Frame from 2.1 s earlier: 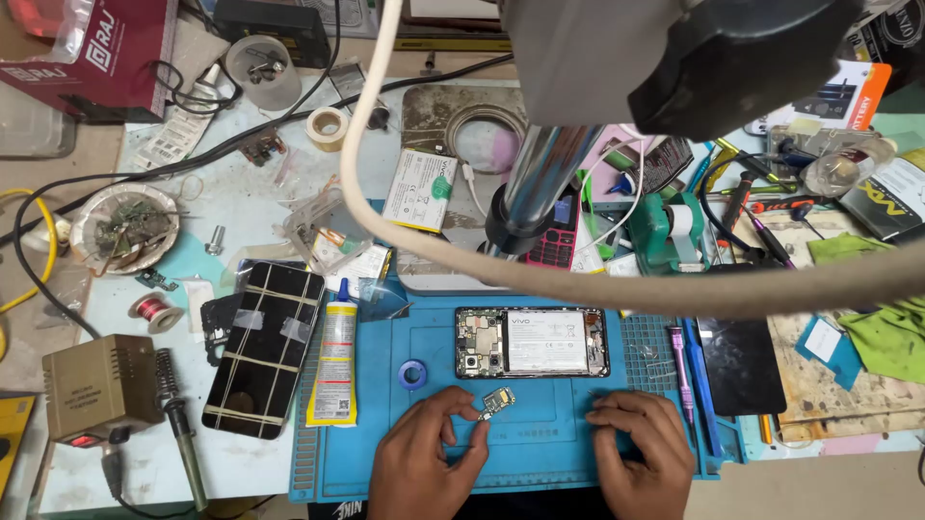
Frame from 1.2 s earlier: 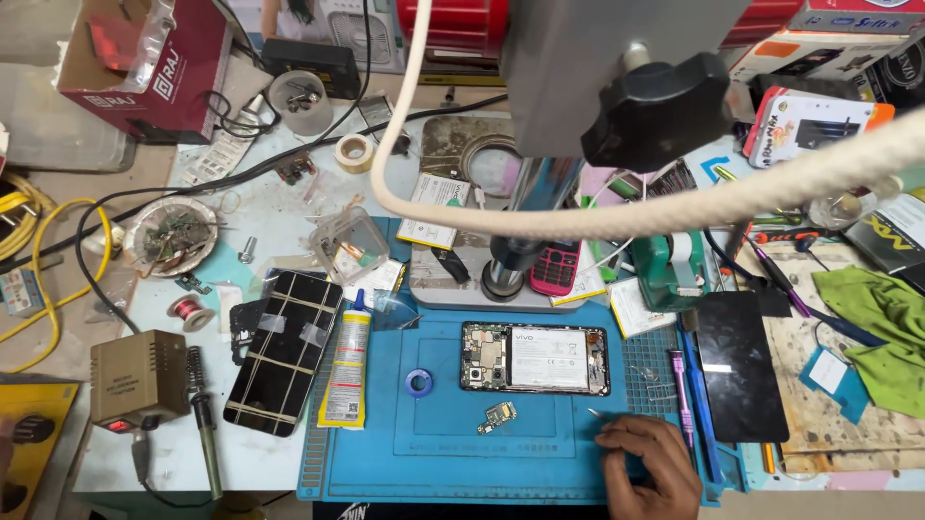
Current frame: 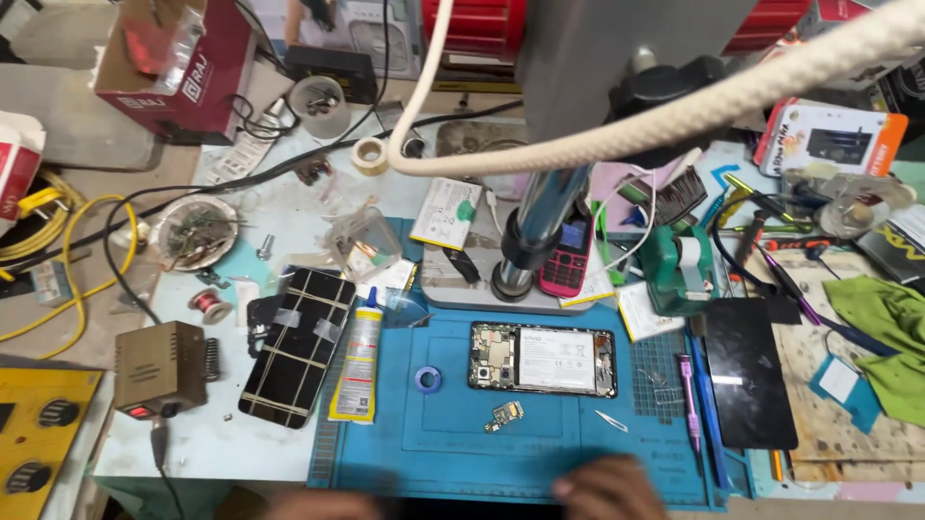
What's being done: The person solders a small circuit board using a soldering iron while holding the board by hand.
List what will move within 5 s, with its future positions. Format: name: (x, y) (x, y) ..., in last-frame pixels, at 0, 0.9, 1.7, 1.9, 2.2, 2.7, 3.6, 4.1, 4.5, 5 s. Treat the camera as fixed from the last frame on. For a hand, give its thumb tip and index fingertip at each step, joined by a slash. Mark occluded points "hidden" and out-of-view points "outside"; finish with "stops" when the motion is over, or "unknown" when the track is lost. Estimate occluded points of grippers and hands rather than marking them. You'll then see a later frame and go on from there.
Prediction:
green-handled soldering iron: hidden hidden (594, 473) (587, 474) (626, 468) (624, 470) (583, 477) stops
left hand: outside (503, 421)/(493, 406) (498, 419)/(488, 402) (498, 418)/(488, 408) stops
right hand: (567, 490)/(566, 484) (664, 453)/(678, 432) (559, 455)/(575, 442) (552, 463)/(565, 444) (607, 458)/(616, 456) (644, 455)/(631, 462) (553, 458)/(567, 443) stops

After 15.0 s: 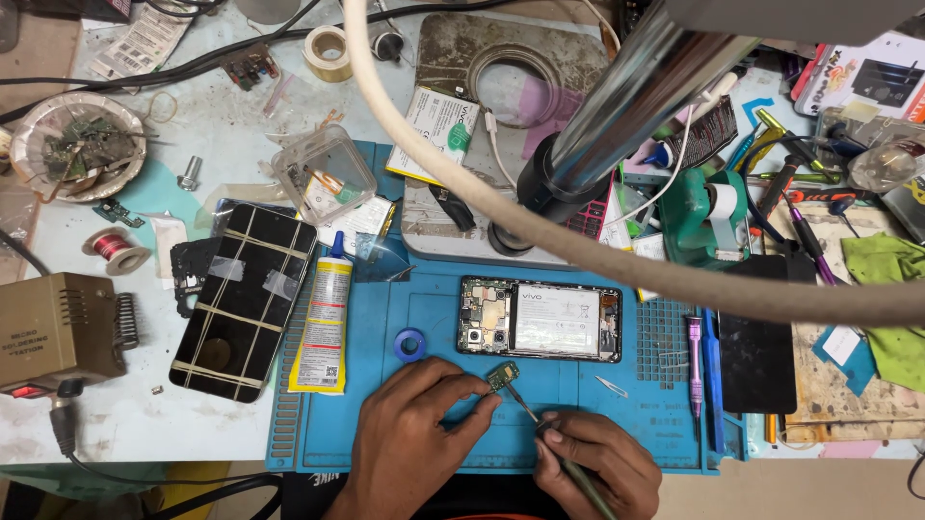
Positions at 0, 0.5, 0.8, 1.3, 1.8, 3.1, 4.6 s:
right hand: (532, 442)/(553, 433) (529, 446)/(547, 438) (527, 449)/(541, 438) (527, 466)/(541, 448) (523, 468)/(536, 448) (525, 460)/(537, 444) (525, 461)/(537, 445)

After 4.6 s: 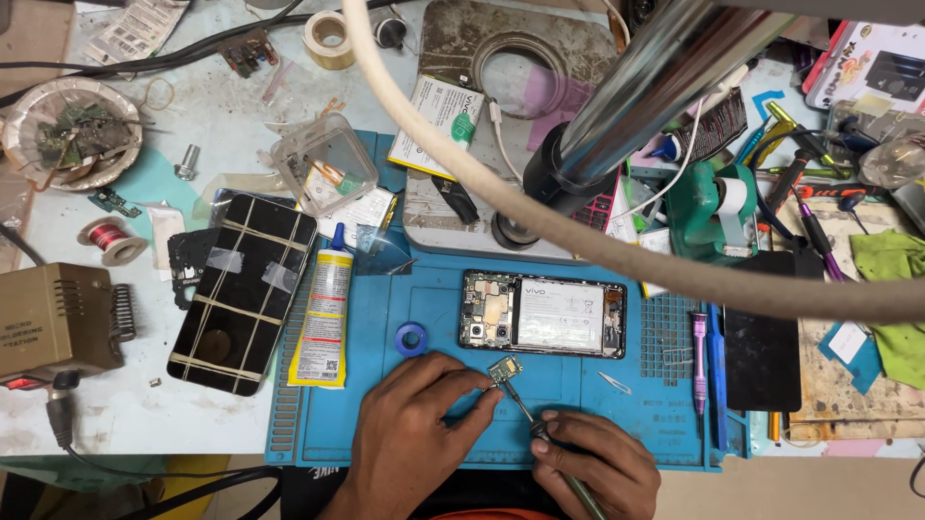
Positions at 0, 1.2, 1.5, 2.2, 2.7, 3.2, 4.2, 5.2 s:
right hand: (526, 456)/(540, 440) (535, 453)/(549, 444) (533, 445)/(551, 438) (533, 443)/(551, 433) (532, 443)/(552, 433) stops

